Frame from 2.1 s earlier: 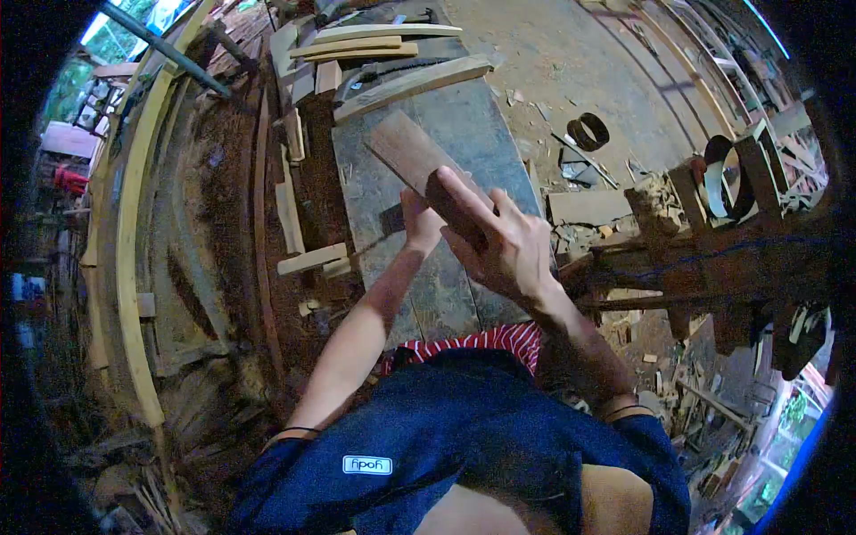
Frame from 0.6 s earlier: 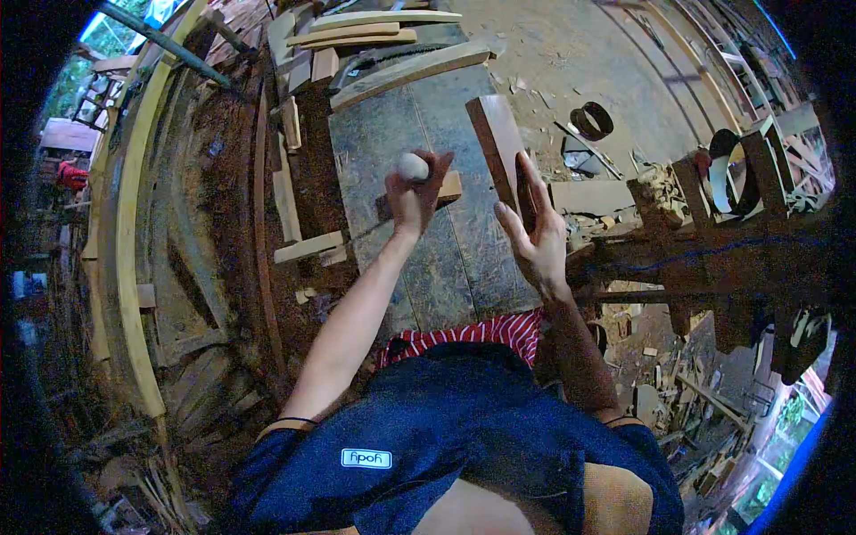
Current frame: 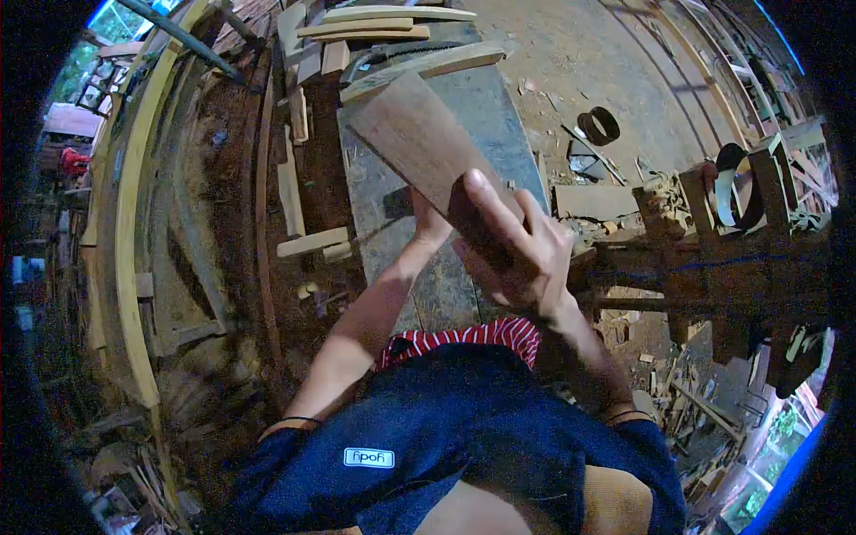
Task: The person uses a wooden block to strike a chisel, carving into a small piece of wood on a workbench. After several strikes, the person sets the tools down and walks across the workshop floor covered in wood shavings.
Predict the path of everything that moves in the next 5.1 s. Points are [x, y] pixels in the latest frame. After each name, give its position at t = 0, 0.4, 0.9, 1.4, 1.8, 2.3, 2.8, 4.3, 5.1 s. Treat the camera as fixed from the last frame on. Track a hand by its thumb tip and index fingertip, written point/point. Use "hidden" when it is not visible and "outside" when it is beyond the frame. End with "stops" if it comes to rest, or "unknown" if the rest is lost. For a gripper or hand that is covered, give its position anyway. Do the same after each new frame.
long reddish-brown wooden block: [435, 160] [438, 169] [513, 169] [518, 174] [504, 171] [498, 171] [473, 164] [500, 174] [479, 156]
chisel with pale handle: [396, 169] [376, 166] [352, 163] [381, 148] [379, 151] [373, 152] [390, 155] [384, 152] [404, 146]
left hand: [463, 172]/[460, 166] [474, 173]/[468, 170] [330, 128]/[339, 145] [377, 113]/[383, 141] [379, 118]/[382, 140] [369, 121]/[376, 145] [394, 126]/[394, 138] [392, 121]/[389, 138] [419, 121]/[414, 132]
right hand: [461, 242]/[468, 175] [475, 236]/[472, 172] [504, 219]/[534, 166] [506, 219]/[538, 172] [497, 219]/[524, 169] [492, 218]/[516, 169] [475, 210]/[496, 158] [499, 212]/[518, 171] [476, 202]/[499, 150]

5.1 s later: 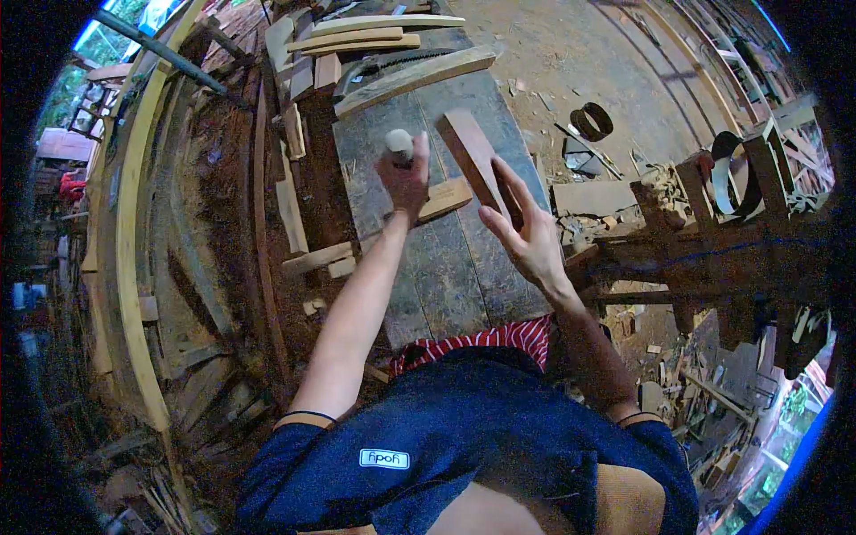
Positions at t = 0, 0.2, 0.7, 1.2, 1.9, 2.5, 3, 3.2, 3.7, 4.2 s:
long reddish-brown wooden block: [481, 166] [424, 129] [408, 126] [474, 138] [504, 191] [480, 164] [409, 126] [411, 105] [490, 163] [496, 180]
small light wood workpiece: [443, 198] [443, 198] [443, 198] [443, 198] [443, 198] [443, 198] [443, 198] [443, 198] [424, 215] [426, 215]
left hand: [418, 133]/[414, 143] [434, 152]/[426, 158] [440, 154]/[431, 160] [406, 139]/[403, 151] [417, 119]/[411, 132] [418, 125]/[416, 138] [437, 143]/[432, 154] [434, 141]/[418, 147] [411, 143]/[406, 153] [418, 138]/[413, 151]
right hand: [482, 213]/[501, 159] [450, 202]/[456, 128] [440, 201]/[436, 123] [473, 191]/[493, 131] [503, 229]/[523, 182] [485, 209]/[502, 156] [439, 173]/[435, 121] [438, 156]/[436, 100] [498, 201]/[507, 157] [502, 216]/[514, 173]

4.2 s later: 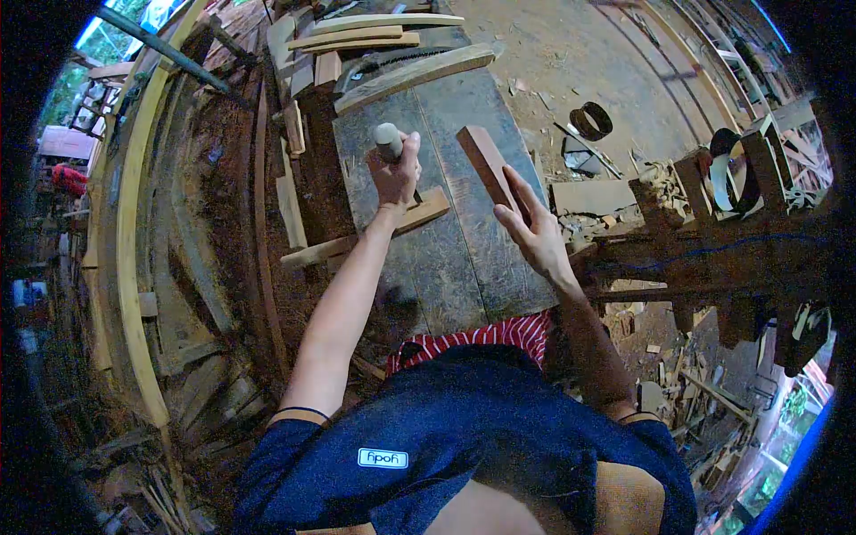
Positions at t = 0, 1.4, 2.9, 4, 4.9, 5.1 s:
long reddish-brown wooden block: [492, 174] [395, 131] [476, 149] [389, 115] [483, 159] [483, 162]
chisel with pale handle: [396, 155] hidden [397, 152] [404, 158] [362, 156] [373, 150]
left hand: [415, 132]/[410, 145] [424, 151]/[413, 151] [413, 131]/[405, 140] [434, 150]/[423, 151] [366, 117]/[364, 133] [382, 118]/[379, 133]
right hand: [498, 209]/[510, 167] [425, 183]/[422, 125] [481, 185]/[495, 140] [422, 164]/[410, 111] [487, 197]/[504, 149] [488, 202]/[503, 156]

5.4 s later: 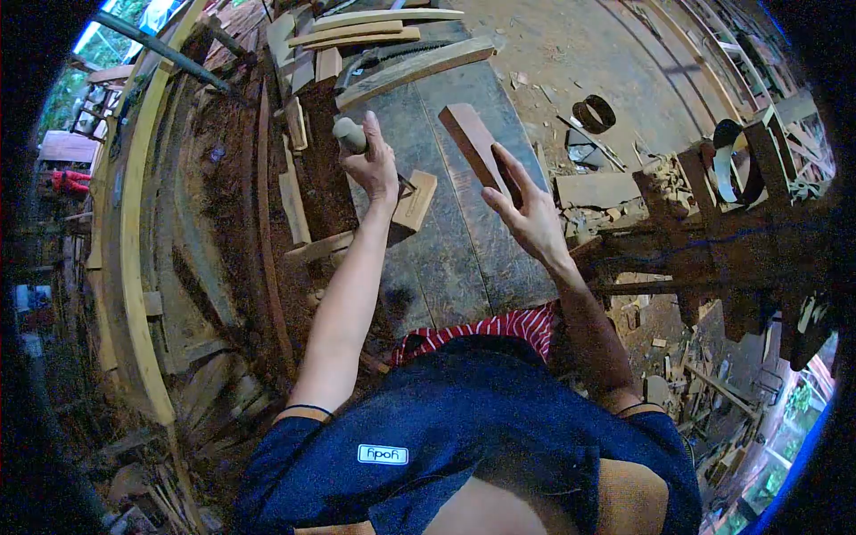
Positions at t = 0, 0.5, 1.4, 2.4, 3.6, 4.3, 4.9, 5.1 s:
long reddish-brown wooden block: [480, 152] [443, 129] [353, 139] [480, 172] [378, 126] [469, 165] [333, 139] [323, 152]
chisel with pale handle: [369, 152] [375, 159] hidden [367, 165] [360, 174] [368, 177] [361, 178] [359, 178]
left hand: [367, 116]/[372, 132] [380, 127]/[378, 140] [394, 139]/[390, 141] [373, 133]/[365, 155] [354, 145]/[358, 155] [372, 142]/[370, 157] [395, 148]/[394, 154] [390, 149]/[387, 148]
right hand: [486, 192]/[500, 144] [454, 175]/[467, 128] [375, 178]/[368, 118] [482, 207]/[498, 162] [397, 186]/[402, 114] [477, 207]/[492, 155] [384, 199]/[361, 124] [371, 206]/[346, 140]

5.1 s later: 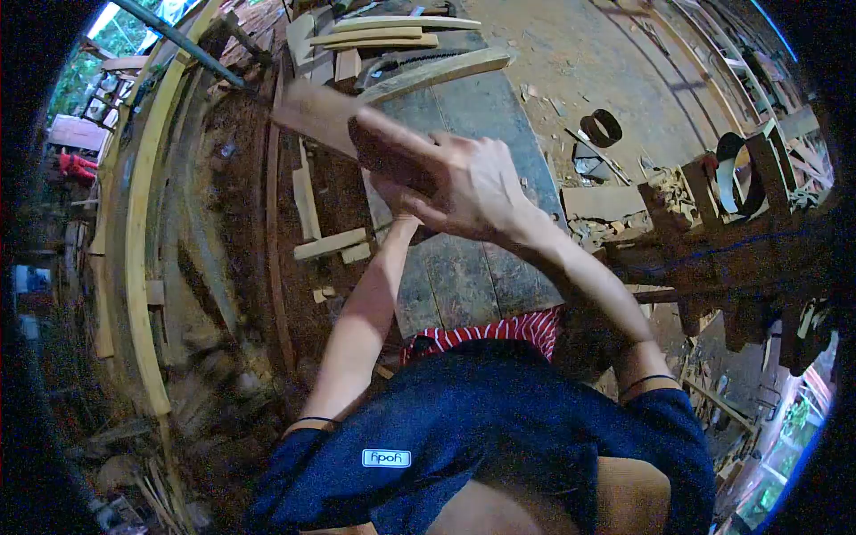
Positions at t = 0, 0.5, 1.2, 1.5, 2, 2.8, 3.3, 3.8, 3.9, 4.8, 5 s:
long reddish-brown wooden block: [356, 136] [440, 143] [485, 169] [472, 164] [357, 129] [487, 159] [477, 165] [400, 100] [368, 145] [467, 154] [470, 159]
left hand: [409, 148]/[406, 147] [359, 153]/[363, 149] [383, 132]/[385, 149] [394, 135]/[396, 153] [424, 152]/[420, 159] [370, 132]/[369, 152] [377, 135]/[383, 155] [406, 147]/[408, 158] [413, 150]/[413, 160] [368, 140]/[369, 157] [374, 143]/[376, 158]
right hand: [398, 193]/[380, 127] [456, 191]/[461, 135] [492, 211]/[507, 160] [485, 205]/[499, 152] [420, 199]/[405, 146] [494, 203]/[512, 148] [486, 207]/[501, 156] [423, 185]/[440, 82] [417, 205]/[394, 133] [476, 202]/[493, 145] [479, 208]/[496, 150]

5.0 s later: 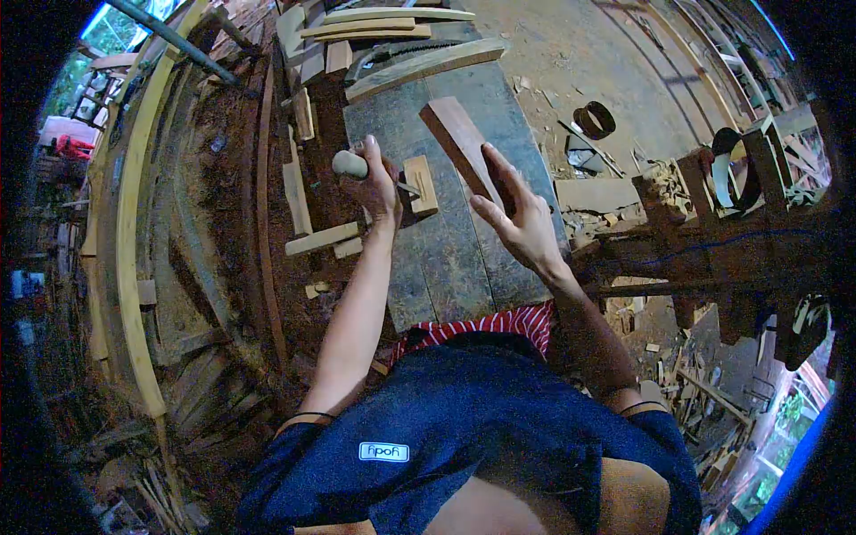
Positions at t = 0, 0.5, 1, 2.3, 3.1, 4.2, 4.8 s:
long reddish-brown wooden block: [465, 151] [417, 115] [357, 166] [454, 140] [337, 154] [486, 152] [462, 149]
left hand: [366, 136]/[368, 151] [386, 146]/[389, 156] [416, 162]/[409, 161] [361, 146]/[373, 159] [425, 174]/[426, 156] [368, 138]/[371, 156] [373, 142]/[372, 156]
right hand: [475, 201]/[492, 143] [436, 188]/[447, 110] [401, 209]/[375, 150] [468, 196]/[480, 139] [387, 221]/[362, 151] [491, 200]/[509, 145] [474, 199]/[488, 142]

